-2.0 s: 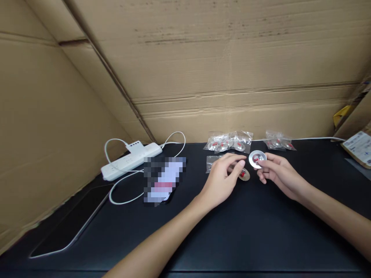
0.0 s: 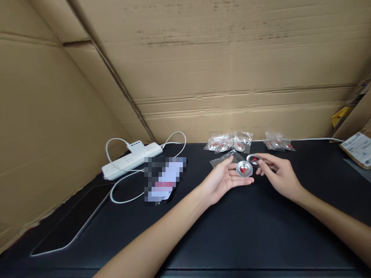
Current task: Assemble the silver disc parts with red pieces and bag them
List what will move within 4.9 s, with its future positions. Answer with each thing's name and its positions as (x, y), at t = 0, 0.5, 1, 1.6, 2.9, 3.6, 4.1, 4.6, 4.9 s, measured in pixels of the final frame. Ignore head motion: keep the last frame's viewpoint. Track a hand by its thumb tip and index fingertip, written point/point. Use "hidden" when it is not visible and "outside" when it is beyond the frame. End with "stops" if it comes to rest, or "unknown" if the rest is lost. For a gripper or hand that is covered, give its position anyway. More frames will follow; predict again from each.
silver disc with red piece: (253, 159) (250, 163) (245, 168) (251, 169) (245, 170) (250, 170) (254, 173) (258, 164) (258, 163)
silver disc with red piece: (244, 169) (247, 173) (244, 173) (250, 173) (241, 174) (246, 175) hidden hidden hidden
small clear zip bag: (223, 158) (223, 158) (223, 158) (223, 158) (223, 158) (223, 158) (223, 158) (234, 161) (233, 163)
left hand: (233, 155)/(248, 168) (238, 158)/(251, 172) (244, 167)/(250, 171) (245, 165)/(257, 170) (254, 177)/(250, 165) (249, 179)/(253, 166) (249, 182)/(254, 170) (239, 167)/(237, 153) (235, 170)/(228, 155)
right hand: (257, 162)/(252, 156) (256, 172)/(243, 164) (251, 179)/(238, 166) (249, 177)/(247, 163) (253, 180)/(245, 165) (246, 174)/(246, 176) (244, 178)/(248, 183) (255, 162)/(251, 166) (255, 160)/(251, 165)

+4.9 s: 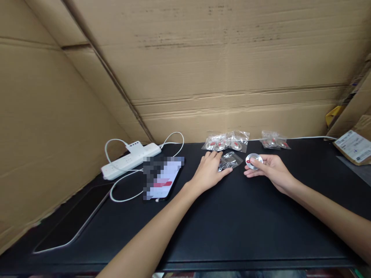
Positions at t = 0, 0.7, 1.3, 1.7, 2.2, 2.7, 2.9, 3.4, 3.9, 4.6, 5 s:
silver disc with red piece: (253, 161) (250, 164) (253, 161) (251, 163) (249, 166) (250, 165) (250, 165) (249, 165) (246, 164) (245, 172) (245, 171)
small clear zip bag: (230, 161) (238, 172) (234, 169) (235, 171) (235, 174) (235, 174) (235, 174) (238, 175) (239, 173) (243, 181) (244, 178)
left hand: (232, 169)/(225, 154) (236, 171)/(235, 158) (240, 168)/(240, 159) (243, 170)/(245, 158) (248, 175)/(249, 164) (248, 175)/(247, 161) (250, 175)/(247, 169) (251, 173)/(248, 169) (249, 170)/(246, 168) (251, 180)/(255, 174) (252, 173)/(254, 168)
right hand: (250, 159)/(247, 163) (246, 167)/(246, 171) (247, 163)/(248, 168) (246, 165)/(247, 167) (246, 174)/(247, 171) (247, 172)/(245, 170) (247, 172)/(242, 167) (248, 173)/(247, 169) (251, 164)/(249, 164) (249, 174)/(249, 170) (252, 165)/(246, 165)

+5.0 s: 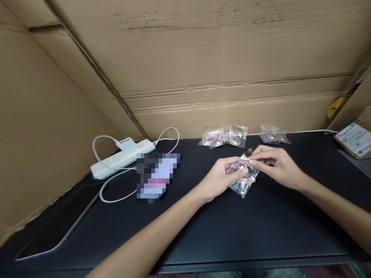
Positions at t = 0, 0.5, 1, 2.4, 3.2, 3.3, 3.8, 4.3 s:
silver disc with red piece: (244, 167) (240, 173) (243, 170) (245, 177) (246, 177) (246, 175) (245, 176) (245, 179)
small clear zip bag: (243, 175) (240, 168) (243, 166) (244, 172) (246, 172) (246, 171) (245, 172) (245, 175)
left hand: (251, 169)/(254, 164) (245, 160)/(246, 153) (240, 158)/(244, 159) (241, 160)/(239, 157) (242, 163)/(241, 158) (243, 162)/(241, 162) (241, 162)/(240, 168) (240, 164)/(240, 170)
right hand: (251, 161)/(245, 161) (249, 159)/(250, 152) (251, 157)/(251, 157) (253, 161)/(245, 159) (249, 162)/(249, 166) (249, 162)/(248, 165) (248, 161)/(248, 163) (246, 166)/(245, 164)

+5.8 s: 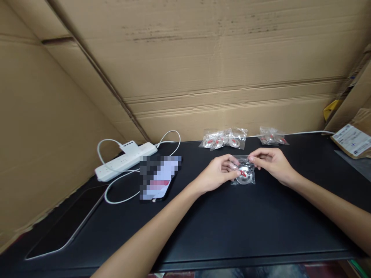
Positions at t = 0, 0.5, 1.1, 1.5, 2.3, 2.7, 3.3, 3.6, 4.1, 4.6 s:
silver disc with red piece: (244, 174) (241, 169) (248, 152) (273, 135) hidden hidden hidden hidden hidden hidden
small clear zip bag: (243, 170) (238, 163) (248, 147) (274, 132) (270, 135) (267, 134) (269, 131) stops
small clear zip bag: (236, 138) (236, 138) (236, 138) (236, 138) (236, 138) (236, 138) (236, 138) (236, 138) (236, 138) (247, 152)
left hand: (244, 174)/(241, 167) (240, 166)/(238, 162) (238, 160)/(238, 155) (240, 162)/(239, 163) (240, 163)/(240, 165) (240, 165)/(240, 166) (240, 164)/(240, 167) (241, 165)/(240, 167) (240, 163)/(241, 167) (230, 158)/(232, 160)
right hand: (250, 159)/(249, 160) (247, 165)/(244, 161) (255, 153)/(256, 155) (276, 137)/(280, 139) (273, 141)/(276, 135) (269, 145)/(269, 141) (273, 135)/(279, 133) (272, 138)/(274, 133) (245, 152)/(239, 142) (246, 153)/(243, 148)

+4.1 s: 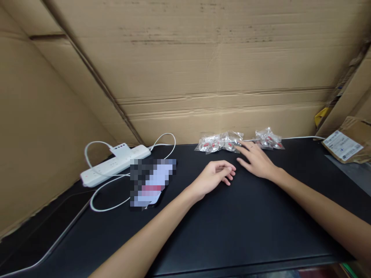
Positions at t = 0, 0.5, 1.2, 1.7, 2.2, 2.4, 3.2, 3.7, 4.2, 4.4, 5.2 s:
small clear zip bag: (233, 141) (243, 157) (250, 162) (236, 162) (229, 160) (228, 162) (227, 160) (221, 149) (227, 165) (229, 169) (215, 168)
silver disc with red piece: hidden hidden (249, 166) (234, 167) (227, 161) (228, 165) (230, 163) (239, 157) (242, 157) (240, 157) (237, 159)
left hand: (237, 168)/(237, 171) (226, 163)/(228, 165) (230, 168)/(231, 169) (238, 171)/(239, 164) (229, 160)/(224, 161) (228, 159)/(223, 163) (226, 154)/(227, 156) (211, 149)/(207, 149) (222, 168)/(216, 176) (218, 164)/(211, 168) (214, 175)/(214, 175)
right hand: (241, 157)/(235, 146) (242, 158)/(239, 152) (249, 156)/(249, 158) (241, 157)/(241, 159) (244, 153)/(246, 156) (244, 155)/(237, 157) (238, 162)/(236, 161) (241, 157)/(244, 158) (243, 156)/(246, 157) (243, 156)/(246, 157) (241, 159)/(242, 158)

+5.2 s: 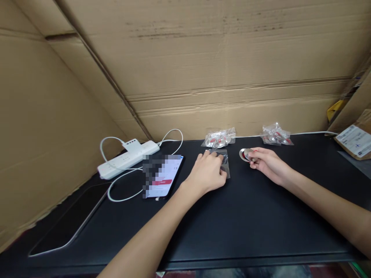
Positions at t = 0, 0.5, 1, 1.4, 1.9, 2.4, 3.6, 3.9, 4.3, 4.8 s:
small clear zip bag: (222, 163) (214, 160) stops
silver disc with red piece: (243, 154) (241, 157) (241, 158) (236, 161) (233, 156) (234, 158) (237, 160) (237, 159) stops
silver disc with red piece: (248, 154) (247, 157) (247, 156) (243, 158) (249, 160) (251, 160) (243, 159) stops
left hand: (220, 170)/(220, 169) (225, 168)/(225, 170) (230, 163)/(228, 166) (242, 159)/(242, 161) (236, 156)/(238, 156) (235, 158)/(238, 156) (247, 165)/(247, 158) (246, 164)/(246, 158) (247, 165)/(247, 152) (245, 162)/(245, 151)
right hand: (248, 154)/(249, 153) (246, 156)/(247, 154) (246, 157)/(246, 154) (242, 161)/(242, 155) (248, 158)/(246, 159) (252, 163)/(249, 163) (247, 163)/(242, 164) (246, 163)/(242, 165) (249, 161)/(244, 164) (245, 160)/(245, 159)

